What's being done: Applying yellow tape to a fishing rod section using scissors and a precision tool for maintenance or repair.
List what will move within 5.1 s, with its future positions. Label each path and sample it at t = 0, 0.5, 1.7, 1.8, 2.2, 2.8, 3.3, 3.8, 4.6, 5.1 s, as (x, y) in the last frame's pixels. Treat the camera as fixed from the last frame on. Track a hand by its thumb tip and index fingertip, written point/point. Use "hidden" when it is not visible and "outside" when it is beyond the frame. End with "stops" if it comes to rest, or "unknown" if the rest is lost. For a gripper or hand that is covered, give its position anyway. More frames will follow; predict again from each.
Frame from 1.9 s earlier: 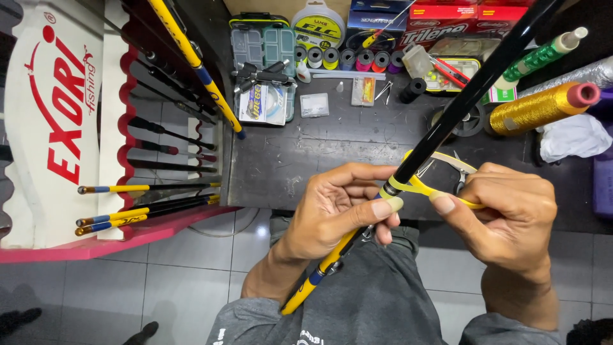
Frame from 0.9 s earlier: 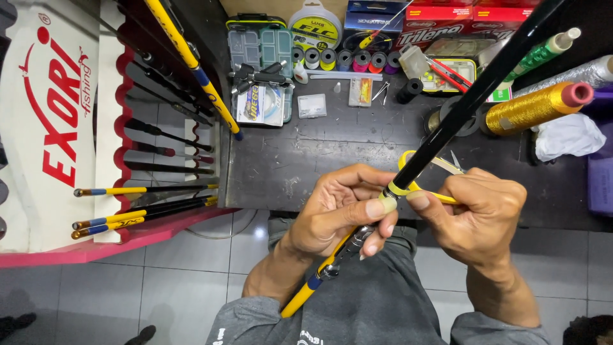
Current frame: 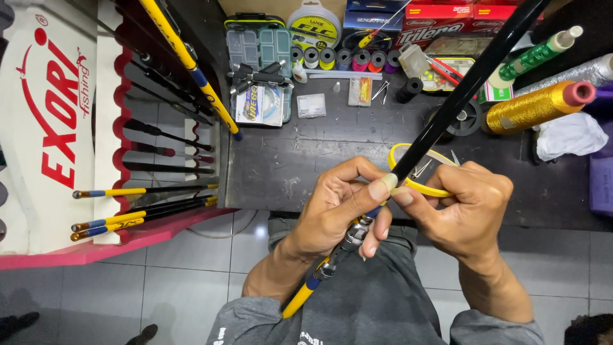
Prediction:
black, yellow and blue telescopic fishing rod: (412, 159) (388, 158) (363, 156) (364, 156) (370, 153) (367, 159) (371, 151) (381, 140) (369, 140) (370, 141)
roll of yellow tape: (424, 171) (408, 197) (390, 189) (393, 191) (393, 190) (388, 190) (391, 181) (391, 180) (395, 178) (389, 170)
black-handled scissors: (457, 161) (457, 161) (479, 176) (478, 178) (482, 184) (472, 195) (424, 173) (415, 168) (475, 177) (475, 176)
left hand: (387, 187)/(392, 192) (392, 196)/(391, 194) (373, 191)/(375, 184) (374, 192)/(375, 184) (378, 192)/(380, 185) (375, 192)/(376, 185) (375, 184)/(375, 175) (379, 181)/(378, 174) (380, 177)/(379, 173) (379, 179)/(367, 134)
right hand: (395, 187)/(443, 210) (437, 203)/(421, 192) (479, 196)/(481, 167) (481, 197)/(481, 169) (495, 202)/(493, 175) (490, 224)/(471, 175) (468, 182)/(422, 155) (455, 161)/(449, 169) (474, 194)/(489, 168) (392, 195)/(380, 204)

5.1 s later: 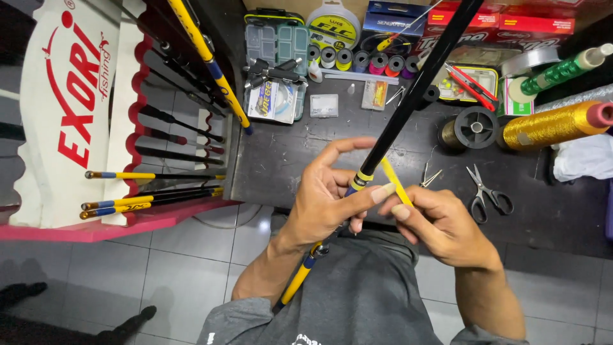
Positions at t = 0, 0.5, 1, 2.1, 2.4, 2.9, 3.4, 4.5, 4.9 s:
black, yellow and blue telescopic fishing rod: (378, 152) (391, 151) (402, 155) (390, 169) (368, 179) (370, 151) (374, 121) (378, 108) (379, 110)
roll of yellow tape: (396, 182) (417, 148) (426, 148) (466, 111) (411, 142) (431, 114) (502, 43) (475, 64) (484, 54)
left hand: (383, 191)/(376, 144) (364, 171)/(379, 145) (361, 165)/(391, 156) (328, 201)/(349, 199) (391, 163)/(379, 120) (435, 106)/(438, 97) (425, 90)/(421, 64) (415, 83)/(413, 57) (415, 88)/(414, 62)
right hand: (396, 208)/(384, 215) (371, 186)/(418, 182) (384, 189)/(429, 185) (457, 112)/(477, 128) (397, 155)/(420, 163) (438, 137)/(431, 139) (522, 71)/(495, 63) (496, 87)/(485, 81) (520, 77)/(506, 78)

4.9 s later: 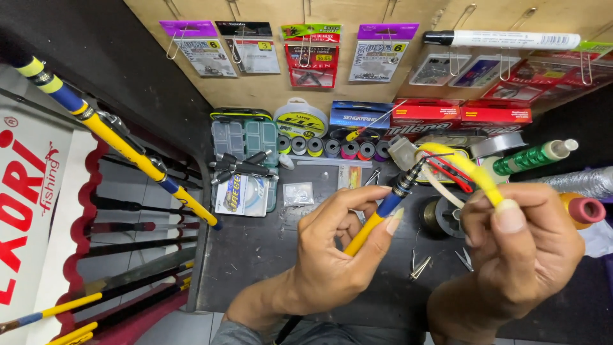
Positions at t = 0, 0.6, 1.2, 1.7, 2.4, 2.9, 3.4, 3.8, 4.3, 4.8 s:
black, yellow and blue telescopic fishing rod: (352, 249) (360, 250) (369, 254) (368, 256) (362, 250) (363, 248) (362, 246) (341, 251) (330, 270) (345, 308)
roll of yellow tape: (460, 178) (424, 199) (482, 155) (492, 151) (520, 186) (519, 186) (519, 185) (545, 182) (388, 259) (372, 284)
left hand: (391, 224)/(386, 194) (403, 224)/(393, 207) (410, 232)/(413, 211) (409, 234)/(411, 207) (406, 227)/(397, 202) (408, 224)/(397, 201) (409, 221)/(396, 199) (385, 222)/(381, 198) (374, 232)/(374, 206) (406, 282)/(410, 252)
right hand: (505, 211)/(487, 203) (424, 191)/(439, 198) (538, 192)/(526, 190) (506, 197)/(492, 193) (467, 214)/(435, 203) (459, 214)/(435, 199) (459, 213)/(435, 196) (533, 247)/(480, 211) (368, 289)/(377, 287) (402, 296)/(399, 271)

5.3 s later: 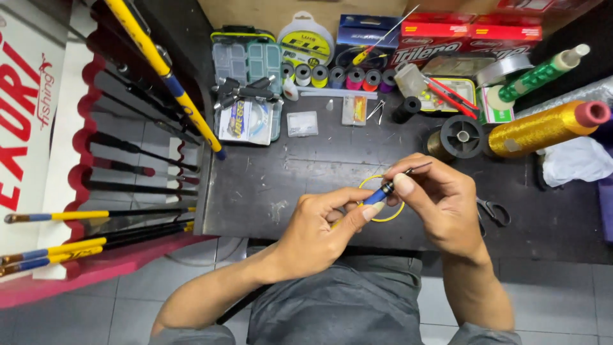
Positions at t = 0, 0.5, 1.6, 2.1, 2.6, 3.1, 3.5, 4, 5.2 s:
black, yellow and blue telescopic fishing rod: (321, 235) (295, 255) (298, 259) (298, 257) (301, 255) (302, 252) (302, 250) (301, 251) (331, 230)
left hand: (371, 209)/(379, 198) (306, 249)/(319, 238) (326, 257)/(321, 237) (326, 253)/(321, 234) (327, 249)/(322, 233) (326, 248)/(320, 234) (325, 244)/(320, 230) (325, 246)/(322, 232) (329, 239)/(328, 237)
right hand: (400, 179)/(388, 173) (417, 168)/(406, 164) (360, 240)/(364, 237) (356, 236)/(371, 235) (356, 233)/(372, 237) (355, 230)/(368, 235) (354, 227)/(369, 233) (361, 230)/(362, 231) (330, 186)/(338, 182)

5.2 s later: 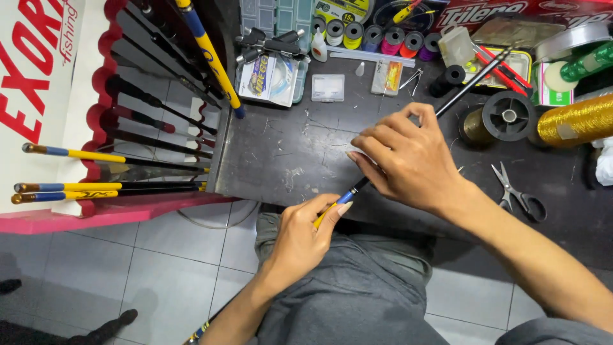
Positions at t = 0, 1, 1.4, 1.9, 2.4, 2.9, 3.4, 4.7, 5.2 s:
black, yellow and blue telescopic fishing rod: (347, 197) (363, 187) (355, 195) (344, 199) (356, 180) (365, 178) (376, 176) (394, 114) (402, 82)
roll of yellow tape: (400, 173) (400, 173) (400, 173) (400, 173) (409, 179) (457, 166) (492, 161) (531, 74) (515, 53)
left hand: (343, 206)/(342, 205) (379, 184)/(377, 181) (390, 173)/(388, 167) (386, 165)/(388, 159) (415, 133)/(413, 128) (413, 144)/(411, 136) (446, 187)/(433, 115) (448, 79)/(455, 36) (454, 49)/(454, 0)
right hand: (351, 149)/(361, 146) (433, 108)/(464, 62) (425, 129)/(421, 132) (424, 149)/(409, 141) (401, 201)/(406, 200) (496, 167)/(469, 165) (568, 152)/(521, 150) (540, 92)/(534, 83) (512, 72)/(509, 63)

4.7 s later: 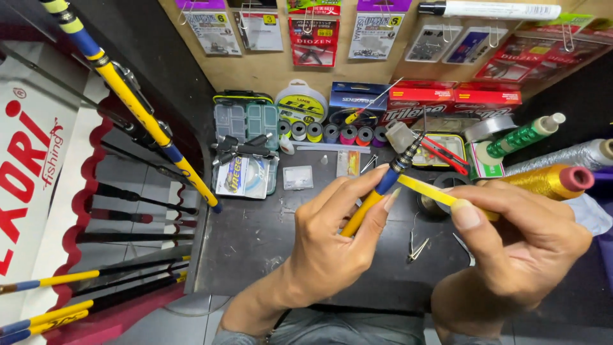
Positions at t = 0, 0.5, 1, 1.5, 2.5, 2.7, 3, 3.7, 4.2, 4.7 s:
black, yellow and blue telescopic fishing rod: (349, 232) (350, 209) (358, 204) (357, 203) (358, 204) (357, 204) (355, 203) (350, 205) (355, 214) (355, 216)
roll of yellow tape: (446, 197) (431, 182) (432, 173) (431, 171) (430, 162) (430, 159) stops
left hand: (387, 200)/(384, 171) (386, 180)/(377, 151) (390, 177)/(388, 156) (392, 175)/(393, 153) (391, 175)/(390, 155) (387, 176)/(388, 155) (384, 173)/(385, 150) (381, 186)/(382, 157) (379, 184)/(392, 156) (387, 191)/(386, 187)
right hand: (459, 206)/(455, 194) (434, 191)/(433, 179) (435, 187)/(433, 175) (436, 184)/(433, 174) (427, 173)/(426, 170) (423, 168)/(421, 172) (422, 166)/(423, 177) (421, 161)/(425, 180) (423, 162)/(434, 193) (424, 167)/(441, 200)

